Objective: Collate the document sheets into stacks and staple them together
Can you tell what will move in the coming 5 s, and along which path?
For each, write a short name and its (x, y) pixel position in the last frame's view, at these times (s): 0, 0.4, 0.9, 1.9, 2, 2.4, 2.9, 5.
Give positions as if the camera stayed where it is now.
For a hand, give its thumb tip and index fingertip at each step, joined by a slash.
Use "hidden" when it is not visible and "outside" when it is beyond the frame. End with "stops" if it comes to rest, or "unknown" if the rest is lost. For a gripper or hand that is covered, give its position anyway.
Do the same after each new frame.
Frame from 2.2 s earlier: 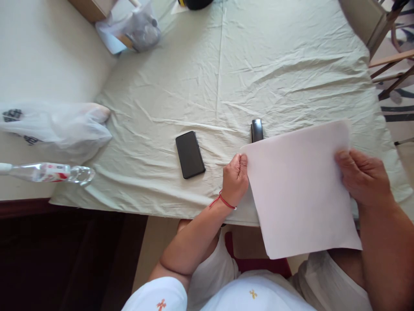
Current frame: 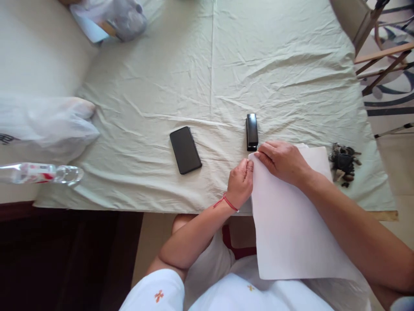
stack of white paper sheets: (296, 216) (295, 210) (298, 223) (284, 203) (286, 202) (287, 201) (289, 201) (277, 165)
left hand: (253, 160)/(251, 173) (273, 186)/(268, 181) (271, 199)/(271, 206) (247, 181)/(247, 195) (249, 180)/(248, 193) (252, 177)/(252, 191) (252, 177)/(254, 191) (241, 147)/(246, 147)
right hand: (257, 154)/(262, 160) (267, 147)/(275, 157) (261, 151)/(268, 161) (259, 142)/(261, 146) (259, 141)/(261, 146) (264, 142)/(259, 133) (268, 149)/(247, 142) (306, 134)/(305, 145)

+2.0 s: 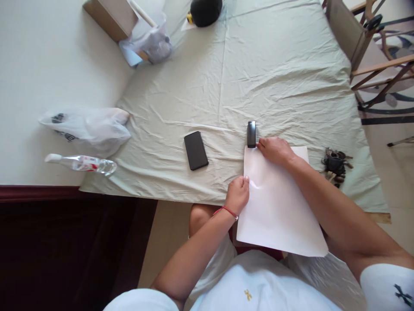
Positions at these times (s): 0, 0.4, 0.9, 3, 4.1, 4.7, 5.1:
stack of white paper sheets: (279, 198) (280, 197) (281, 196) (270, 164) (270, 154) (274, 154) (274, 155)
left hand: (247, 177)/(245, 188) (250, 175)/(249, 187) (250, 175)/(251, 187) (240, 148)/(244, 148) (241, 143)/(242, 154) (247, 148)/(241, 157) (246, 149)/(241, 155)
right hand: (257, 144)/(260, 148) (261, 144)/(258, 137) (264, 150)/(246, 144) (295, 138)/(296, 147) (295, 144)/(297, 144) (299, 142)/(303, 142) (300, 141)/(304, 140)

